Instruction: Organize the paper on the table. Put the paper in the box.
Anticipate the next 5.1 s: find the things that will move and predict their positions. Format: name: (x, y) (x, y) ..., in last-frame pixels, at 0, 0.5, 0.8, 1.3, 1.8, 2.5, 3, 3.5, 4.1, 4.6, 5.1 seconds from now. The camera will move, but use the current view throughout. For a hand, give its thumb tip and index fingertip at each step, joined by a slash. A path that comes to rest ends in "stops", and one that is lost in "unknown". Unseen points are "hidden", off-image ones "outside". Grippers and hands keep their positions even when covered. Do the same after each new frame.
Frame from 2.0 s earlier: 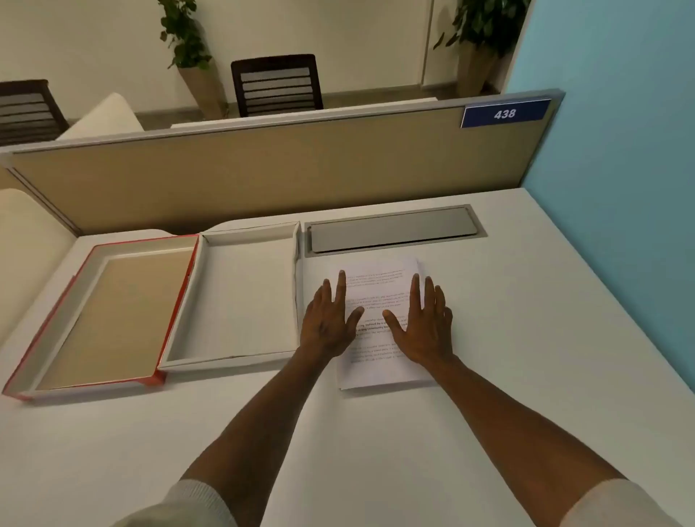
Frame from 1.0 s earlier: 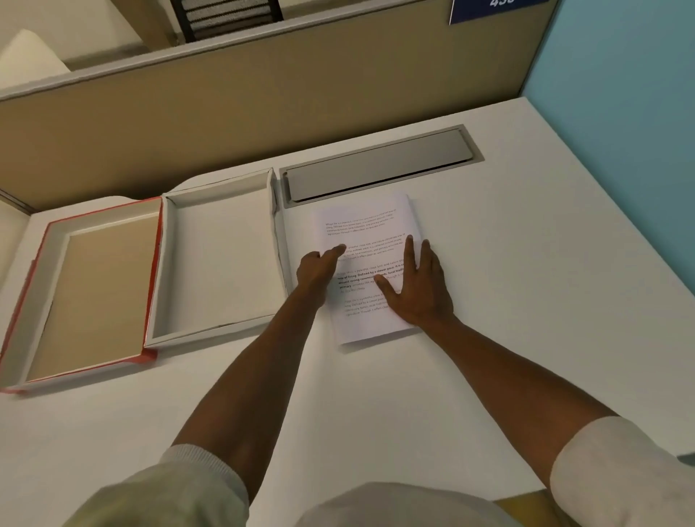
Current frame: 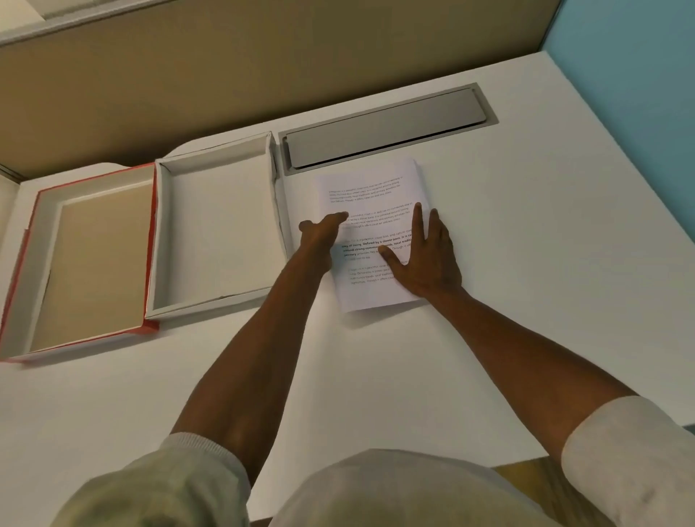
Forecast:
stack of printed white paper: (376, 233) (374, 232) (376, 230) (385, 226) (383, 221) (389, 248) (388, 259) (367, 268) (226, 249) (210, 219) (218, 220)
left hand: (346, 217)/(321, 224) (351, 220)/(335, 223) (350, 218)/(335, 216) (350, 220)/(329, 209) (345, 231)/(321, 207) (347, 265)/(328, 238) (336, 278)/(325, 254) (317, 294)/(301, 265) (172, 256)/(175, 252) (163, 221)/(164, 221) (184, 223)/(177, 222)
right hand: (382, 248)/(419, 208) (381, 249)/(418, 209) (391, 237)/(435, 202) (416, 187)/(417, 193) (415, 223)/(433, 192) (419, 253)/(438, 218) (422, 267)/(433, 241) (405, 278)/(417, 253) (261, 235)/(280, 226) (244, 209)/(255, 210) (246, 212)/(263, 206)

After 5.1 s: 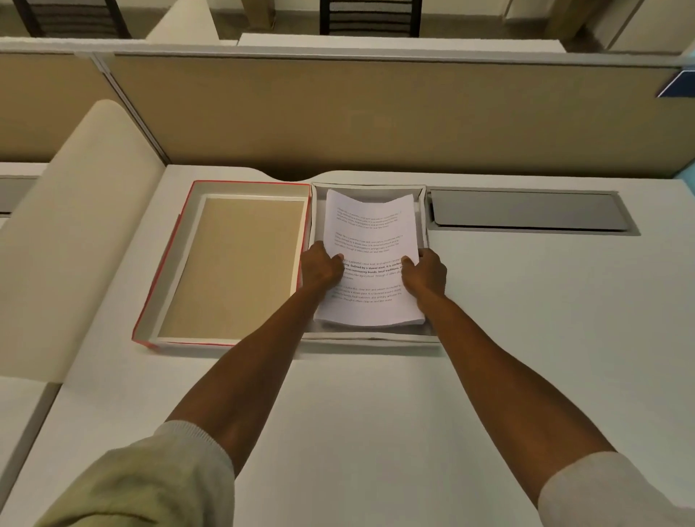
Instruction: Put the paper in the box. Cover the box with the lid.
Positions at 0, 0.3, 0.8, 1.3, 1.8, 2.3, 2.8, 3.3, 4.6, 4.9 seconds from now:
stack of printed white paper: (370, 259) (368, 262) (368, 265) (361, 282) stops
orange-edged box lid: (230, 264) (230, 264) (230, 264) (230, 264) (230, 264) (230, 264) (233, 267) (220, 259) (292, 228) (306, 221)
left hand: (343, 254)/(331, 249) (363, 275)/(328, 232) (357, 279)/(345, 264) (353, 283)/(342, 259) (277, 285)/(261, 268) (205, 314)/(170, 288) (158, 321)/(148, 306) (120, 287)/(124, 275) (250, 284)/(281, 291) (268, 287)/(283, 294)
right hand: (404, 260)/(414, 257) (398, 271)/(420, 249) (383, 287)/(398, 268) (360, 289)/(374, 268) (282, 313)/(293, 276) (273, 333)/(281, 303) (274, 334)/(282, 307) (277, 331)/(281, 298) (295, 210)/(298, 204) (343, 210)/(330, 205)

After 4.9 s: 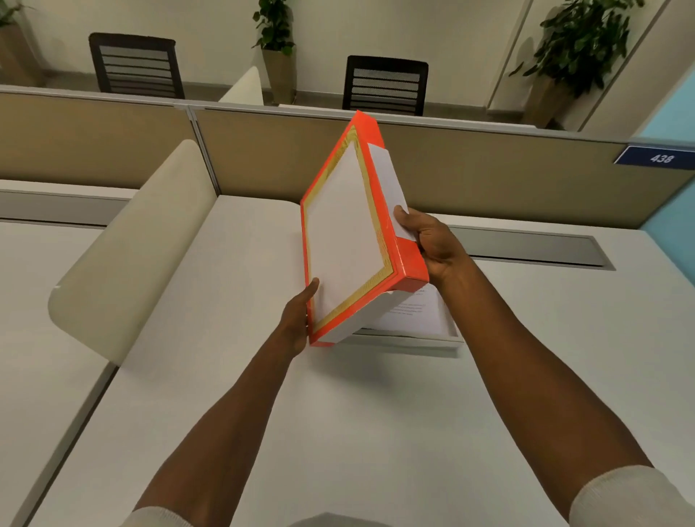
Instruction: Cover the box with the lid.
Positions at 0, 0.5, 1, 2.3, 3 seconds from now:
orange-edged box lid: (352, 231) (390, 262) (396, 275) stops
left hand: (319, 281)/(326, 293) (348, 293)/(335, 282) (361, 308)/(339, 293) (362, 298)/(332, 277) (377, 288)/(353, 260)
right hand: (395, 213)/(380, 213) (458, 264)/(445, 277) (447, 307)/(455, 298) (444, 301)/(456, 287) (413, 293)/(432, 274)

